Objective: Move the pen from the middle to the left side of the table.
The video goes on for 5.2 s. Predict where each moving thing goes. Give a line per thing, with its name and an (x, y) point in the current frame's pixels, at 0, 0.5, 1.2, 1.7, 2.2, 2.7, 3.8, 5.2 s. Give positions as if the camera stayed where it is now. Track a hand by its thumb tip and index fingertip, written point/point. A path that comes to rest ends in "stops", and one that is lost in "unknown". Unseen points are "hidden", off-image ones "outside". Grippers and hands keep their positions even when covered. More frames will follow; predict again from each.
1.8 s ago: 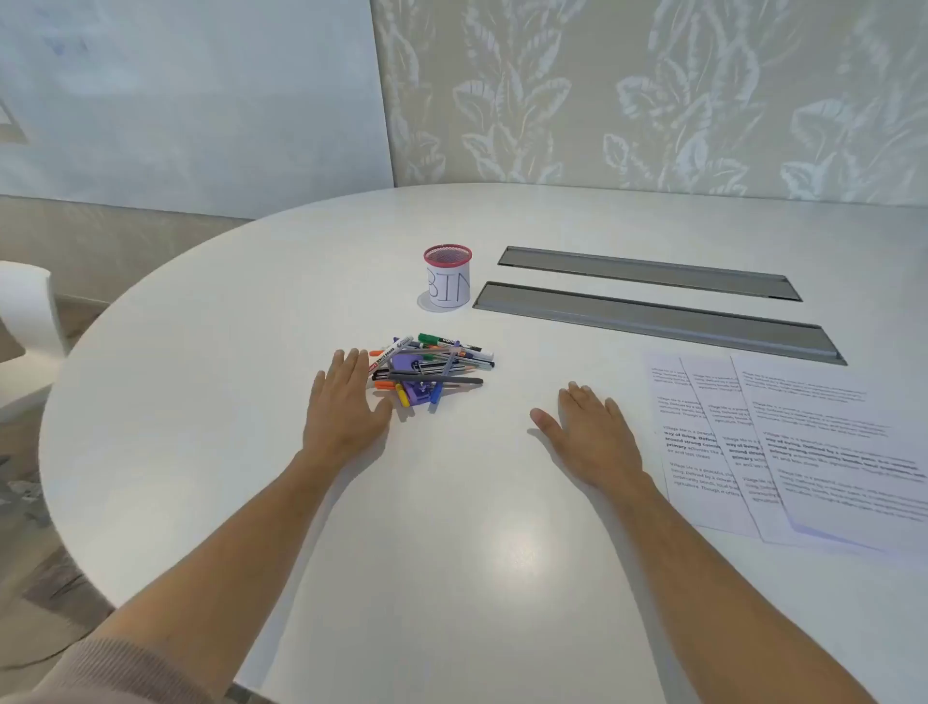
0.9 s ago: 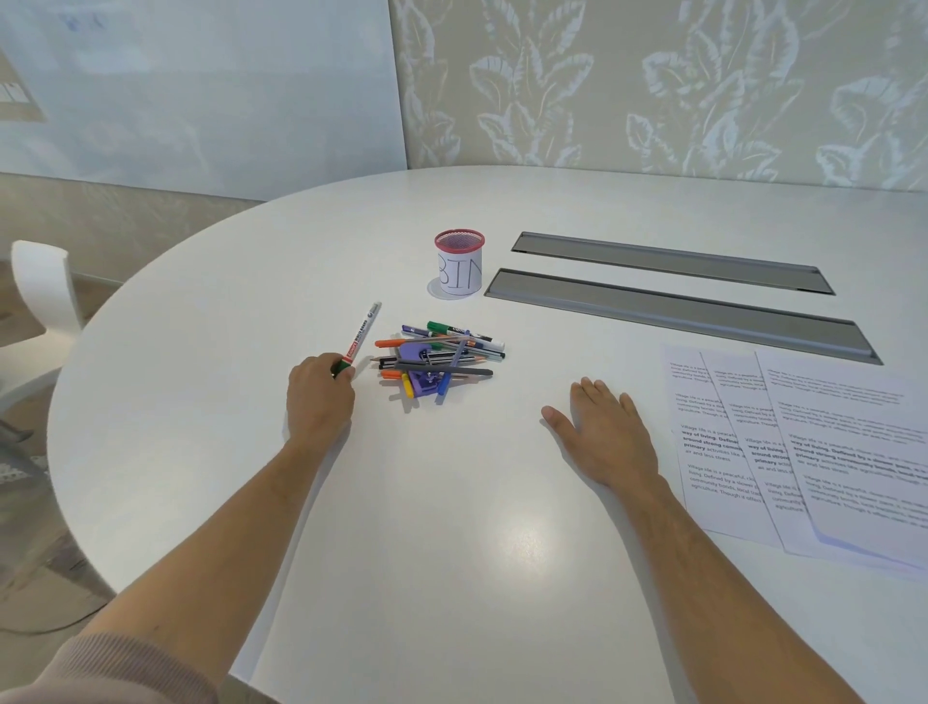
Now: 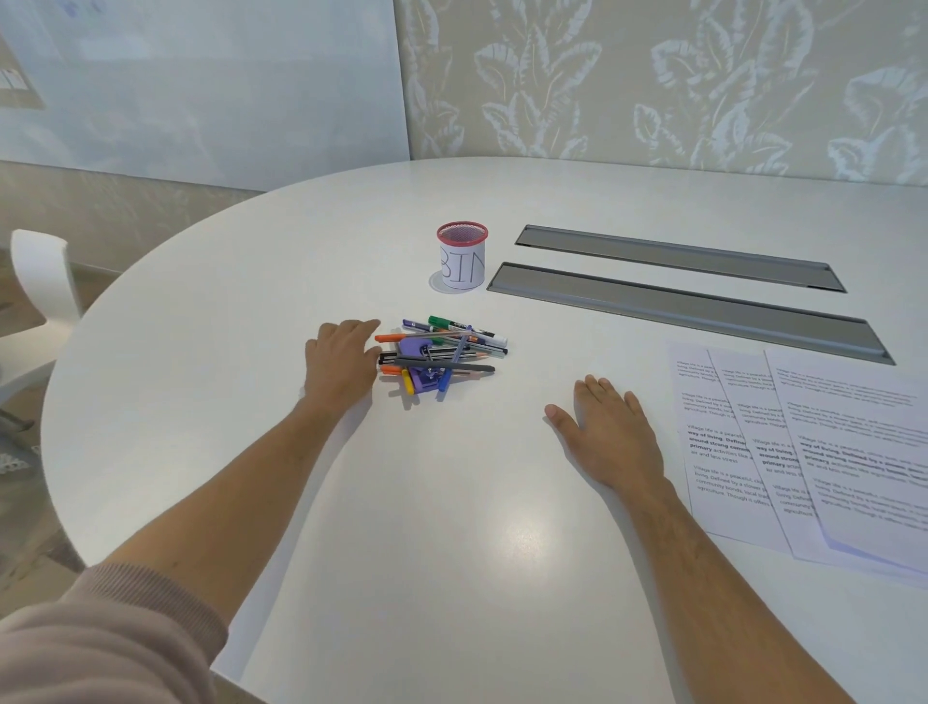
pen with orange cap: (406, 337) (397, 331) (371, 338) stops
black pen: (439, 364) (439, 364) (439, 364) (482, 359) (503, 373) stops
pen with blue cap: (452, 364) (452, 364) (452, 364) (452, 364) (452, 364) (459, 348) (371, 345) (359, 346)
pen with yellow cap: (406, 377) (406, 377) (406, 377) (406, 377) (406, 377) (406, 377) (406, 377) (378, 353)
left hand: (370, 344)/(372, 323) (358, 340)/(363, 342) (367, 346)/(360, 345) (405, 368)/(410, 364) (431, 359)/(423, 355) (453, 381)/(449, 370) (360, 370)/(359, 371) (366, 375)/(359, 382)

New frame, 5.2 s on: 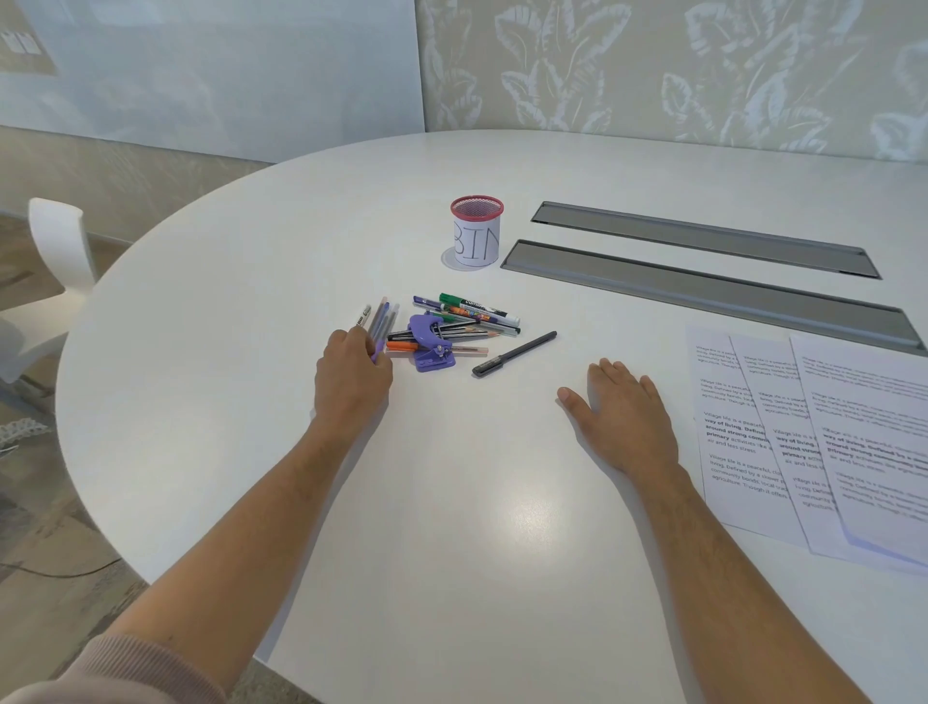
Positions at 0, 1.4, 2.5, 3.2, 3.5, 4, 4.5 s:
pen with yellow cap: (387, 328) hidden hidden (359, 340) stops
pen with orange cap: (425, 348) (425, 348) (423, 350) (346, 348) (352, 343) (382, 328) hidden
left hand: (375, 351)/(368, 358) (358, 347)/(350, 347) (400, 356)/(398, 350) (319, 360)/(320, 349) (338, 356)/(335, 353) (374, 345)/(364, 331) (406, 337)/(403, 328)

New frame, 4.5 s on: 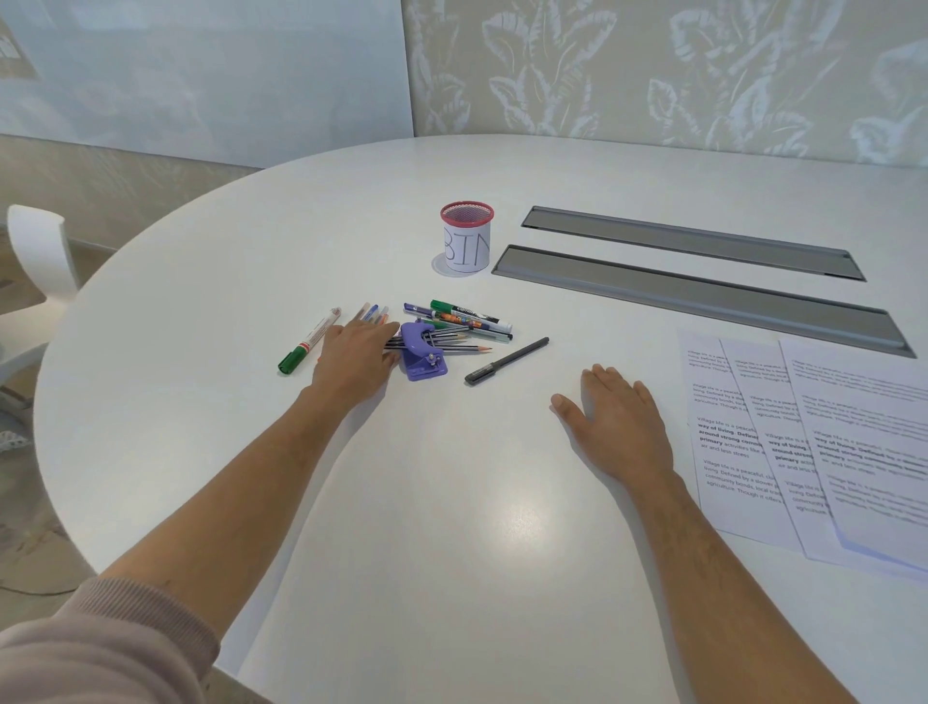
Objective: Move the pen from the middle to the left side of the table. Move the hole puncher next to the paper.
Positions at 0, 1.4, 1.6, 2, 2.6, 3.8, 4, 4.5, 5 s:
black pen: (508, 360) (508, 360) (508, 360) (508, 360) (508, 360) (397, 294) (379, 314) (387, 317) (385, 338)
bunch of dark striped pencils: (436, 343) (341, 333) (337, 321) (353, 323) (369, 327) stops
left hand: (397, 345)/(393, 336) (273, 358)/(279, 364) (279, 354)/(282, 367) (306, 349)/(309, 358) (393, 329)/(381, 332) (374, 324)/(374, 329) (359, 339)/(358, 344) (375, 324)/(372, 341) (414, 337)/(405, 330)
right hand: (562, 396)/(590, 372) (564, 398)/(591, 375) (563, 398)/(591, 374) (564, 398)/(592, 372) (562, 397)/(590, 373) (563, 397)/(590, 373) (563, 397)/(590, 374) (563, 397)/(589, 373) (604, 379)/(622, 361)

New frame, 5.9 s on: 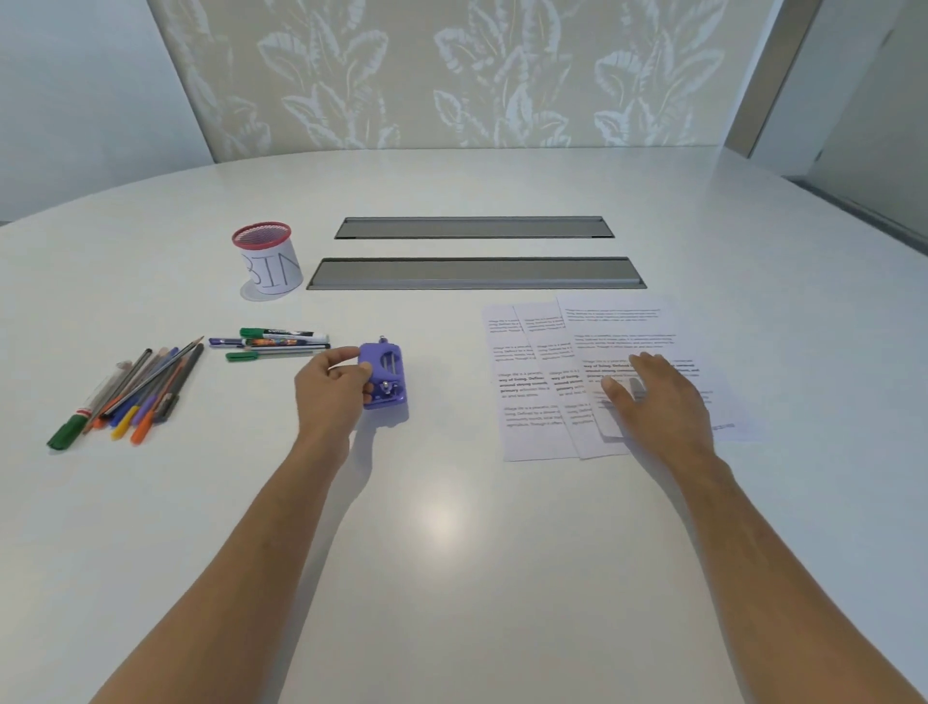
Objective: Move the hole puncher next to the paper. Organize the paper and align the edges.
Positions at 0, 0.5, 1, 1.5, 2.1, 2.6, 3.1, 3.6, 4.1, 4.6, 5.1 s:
purple hole puncher: (383, 375) (456, 367) (487, 361) stops
printed paper sheets: (602, 377) (609, 376) (603, 377) (607, 378) (606, 377) (609, 373) (600, 374) (596, 374) (591, 375) (576, 373) (616, 319)
left hand: (361, 369)/(356, 353) (422, 360)/(420, 347) (433, 336)/(416, 335) (556, 385)/(518, 360) (572, 391)/(518, 355) (559, 373)/(497, 333) (544, 363)/(505, 346) (557, 371)/(538, 349) (549, 372)/(529, 350) (554, 375)/(537, 344) (575, 336)/(557, 296)
right hand: (610, 381)/(636, 358) (622, 380)/(645, 355) (618, 387)/(638, 366) (620, 389)/(639, 364) (599, 403)/(629, 362) (599, 402)/(627, 362) (596, 402)/(620, 363) (584, 408)/(588, 376) (628, 388)/(656, 362) (608, 387)/(635, 361) (677, 327)/(670, 314)

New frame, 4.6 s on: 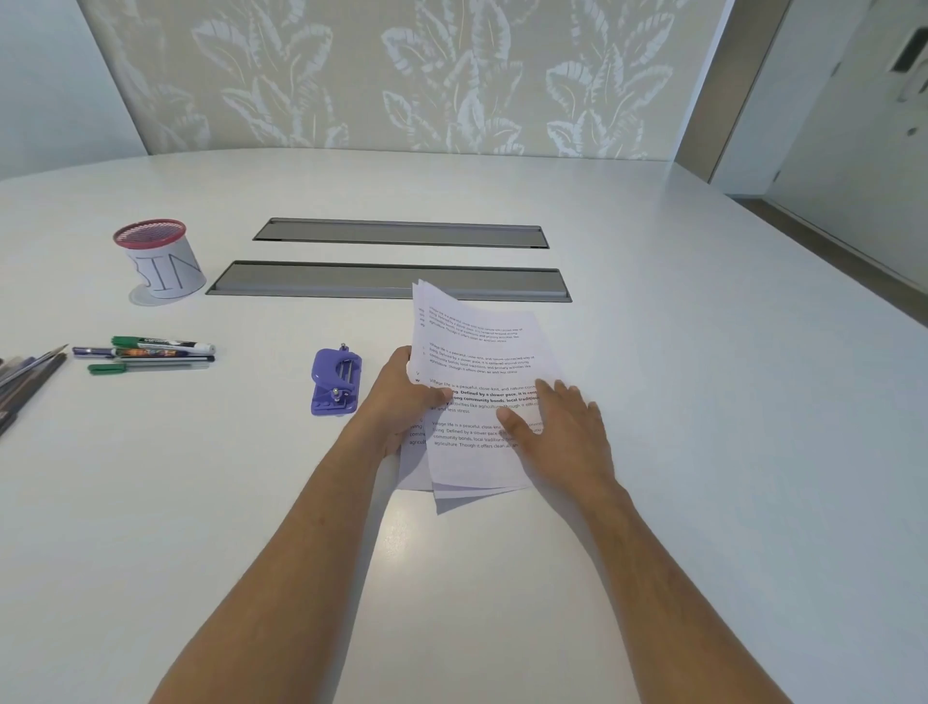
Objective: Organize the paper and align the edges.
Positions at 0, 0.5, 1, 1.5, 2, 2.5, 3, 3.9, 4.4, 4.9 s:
printed paper sheets: (483, 392) (515, 337) (533, 272) (523, 271) (534, 296) (532, 299) (514, 231) (567, 321) (535, 340) (531, 344)
left hand: (451, 396)/(436, 361) (457, 356)/(442, 311) (462, 282)/(428, 245) (458, 292)/(442, 268) (475, 337)/(471, 307) (480, 356)/(486, 339) (510, 331)/(508, 315) (433, 299)/(420, 281) (442, 334)/(435, 305) (442, 345)/(438, 319)
right hand: (505, 410)/(542, 381) (569, 348)/(567, 333) (577, 294)/(602, 261) (576, 323)/(591, 289) (578, 367)/(583, 340) (571, 392)/(573, 365) (575, 378)/(583, 345) (659, 366)/(658, 331) (625, 366)/(630, 334) (610, 380)/(614, 354)

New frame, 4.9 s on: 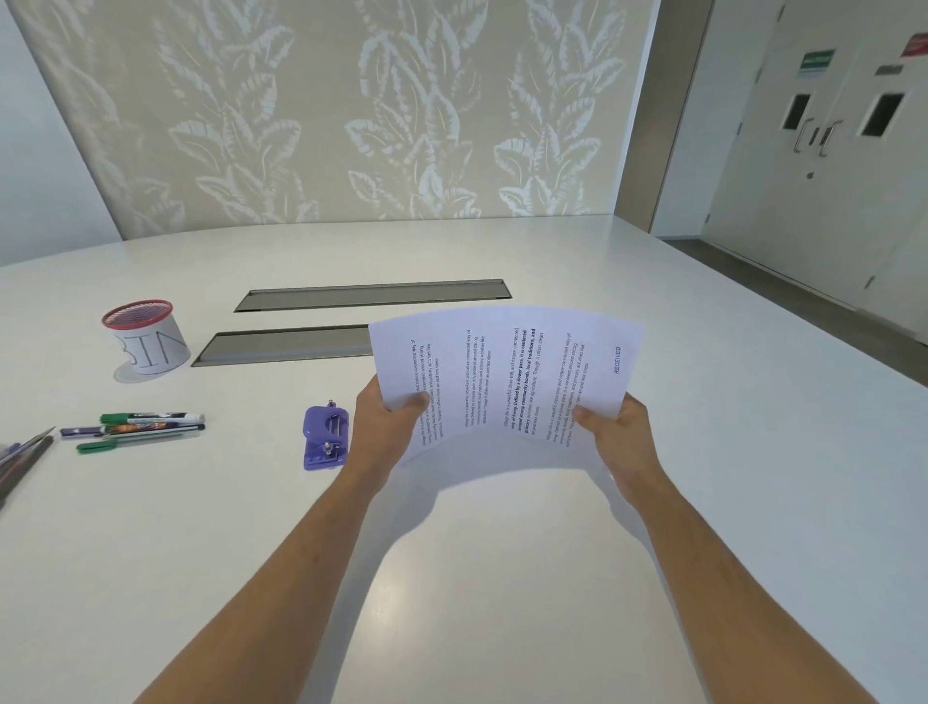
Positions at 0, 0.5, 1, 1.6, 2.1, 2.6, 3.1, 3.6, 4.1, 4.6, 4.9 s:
printed paper sheets: (503, 383) (502, 340) (532, 337) (497, 313) (496, 318) (496, 332) (475, 292) (495, 317) (515, 364) (497, 377) (500, 355)
left hand: (423, 392)/(418, 369) (430, 376)/(421, 355) (434, 381)/(423, 361) (450, 311)/(440, 282) (445, 343)/(438, 318) (452, 373)/(448, 352) (454, 365)/(445, 343) (479, 377)/(466, 347) (403, 354)/(397, 339) (413, 381)/(408, 360) (415, 371)/(407, 353)
right hand: (576, 409)/(575, 384) (594, 389)/(596, 374) (570, 367)/(580, 338) (540, 317)/(541, 291) (535, 346)/(534, 322) (532, 383)/(527, 363) (543, 413)/(544, 405) (545, 405)/(558, 378) (589, 397)/(591, 370) (572, 394)/(575, 375) (574, 383)/(578, 364)

